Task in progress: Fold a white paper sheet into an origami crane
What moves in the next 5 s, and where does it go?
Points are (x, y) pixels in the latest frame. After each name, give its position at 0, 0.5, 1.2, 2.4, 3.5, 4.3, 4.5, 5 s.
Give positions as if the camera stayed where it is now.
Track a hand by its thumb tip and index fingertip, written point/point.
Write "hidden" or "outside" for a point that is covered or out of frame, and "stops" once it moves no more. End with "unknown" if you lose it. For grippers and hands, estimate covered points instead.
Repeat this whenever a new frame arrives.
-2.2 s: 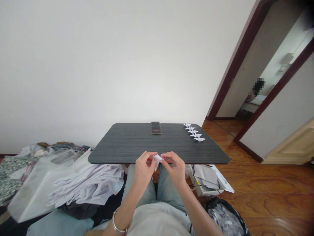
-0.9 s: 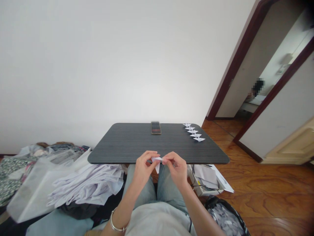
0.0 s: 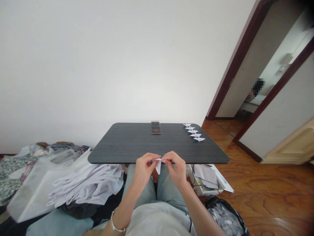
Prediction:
white folded origami paper: (158, 164) (157, 159) (158, 159) (160, 161) (162, 157) (161, 157) (161, 157) (159, 159)
left hand: (157, 160)/(162, 159) (154, 158)/(159, 155) (153, 159)/(161, 158) (159, 160)/(157, 154) (160, 162)/(161, 162) (153, 157)/(156, 153) (158, 160)/(158, 156) (155, 157)/(154, 151)
right hand: (165, 159)/(162, 163) (163, 162)/(160, 165) (161, 154)/(161, 155) (161, 157)/(162, 163) (166, 154)/(165, 158) (165, 156)/(168, 152) (166, 156)/(167, 153) (162, 158)/(161, 157)

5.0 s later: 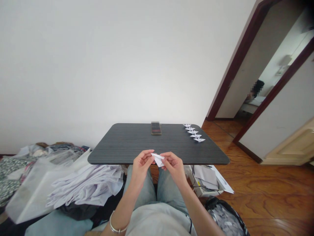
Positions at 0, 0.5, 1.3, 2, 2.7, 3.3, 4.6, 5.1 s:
left hand: (155, 157)/(154, 152) (158, 159)/(155, 150) (156, 158)/(155, 154) (159, 160)/(157, 157) (157, 160)/(159, 157) (153, 157)/(154, 148) (159, 158)/(156, 163) (152, 152)/(152, 163)
right hand: (162, 159)/(160, 157) (164, 156)/(165, 162) (162, 159)/(161, 160) (163, 159)/(158, 156) (162, 157)/(161, 156) (158, 160)/(157, 160) (158, 160)/(158, 167) (156, 163)/(158, 167)

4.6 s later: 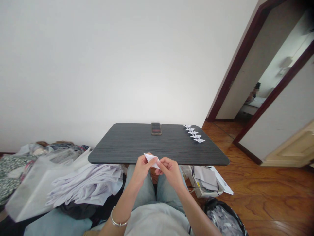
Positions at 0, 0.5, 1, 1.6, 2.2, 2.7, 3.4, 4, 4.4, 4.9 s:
left hand: (158, 158)/(155, 164) (152, 153)/(152, 163) (155, 157)/(154, 160) (156, 157)/(153, 152) (145, 151)/(147, 149) (152, 155)/(148, 149) (155, 159)/(155, 153) stops
right hand: (157, 161)/(158, 167) (156, 163)/(157, 168) (161, 158)/(162, 165) (157, 162)/(160, 168) (160, 159)/(161, 163) (160, 161)/(160, 160) (162, 158)/(160, 159) (160, 161)/(160, 158) (161, 161)/(158, 158) (161, 160)/(157, 158)

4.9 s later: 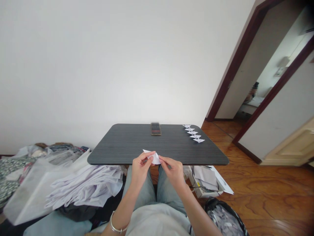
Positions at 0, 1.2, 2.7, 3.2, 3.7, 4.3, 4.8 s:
white folded origami paper: (154, 157) (159, 162) (157, 162) (157, 162) (156, 159) stops
left hand: (154, 158)/(156, 153) (156, 158)/(159, 155) (162, 171)/(161, 154) (158, 172)/(162, 153) (156, 160)/(157, 151) stops

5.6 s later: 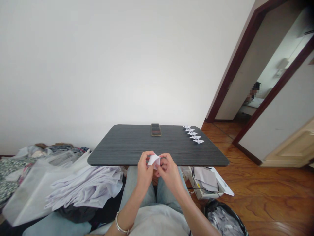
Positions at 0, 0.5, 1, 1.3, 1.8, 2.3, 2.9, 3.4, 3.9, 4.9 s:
left hand: (154, 161)/(155, 155) (151, 161)/(154, 153) (150, 162)/(156, 164) (152, 160)/(155, 161) (155, 158)/(154, 155) (154, 160)/(156, 155) (155, 159)/(154, 155) (154, 158)/(154, 157) (149, 158)/(155, 156) (153, 158)/(155, 154)
right hand: (157, 165)/(159, 159) (161, 159)/(160, 160) (162, 161)/(159, 163) (161, 163)/(159, 165) (159, 164)/(158, 164) (157, 161)/(159, 167) (157, 162)/(158, 166) (157, 162)/(157, 166) (158, 162)/(158, 165) (160, 160)/(162, 167)

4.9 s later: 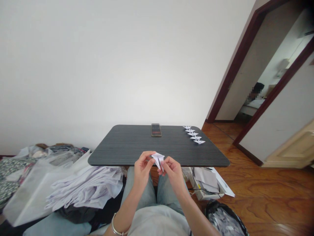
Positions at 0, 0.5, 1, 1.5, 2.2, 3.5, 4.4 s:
white folded origami paper: (158, 160) (158, 160) (158, 160) (159, 162) (161, 163) (159, 164) (164, 166)
left hand: (154, 158)/(156, 154) (158, 161)/(157, 156) (161, 163)/(158, 155) (160, 166)/(161, 158) (162, 165)/(161, 157) (159, 164)/(160, 159) (162, 166)/(161, 164)
right hand: (161, 160)/(163, 168) (160, 161)/(163, 168) (162, 160)/(162, 167) (163, 162)/(160, 161) (166, 161)/(163, 162) (163, 160)/(163, 163) (166, 165)/(163, 164)

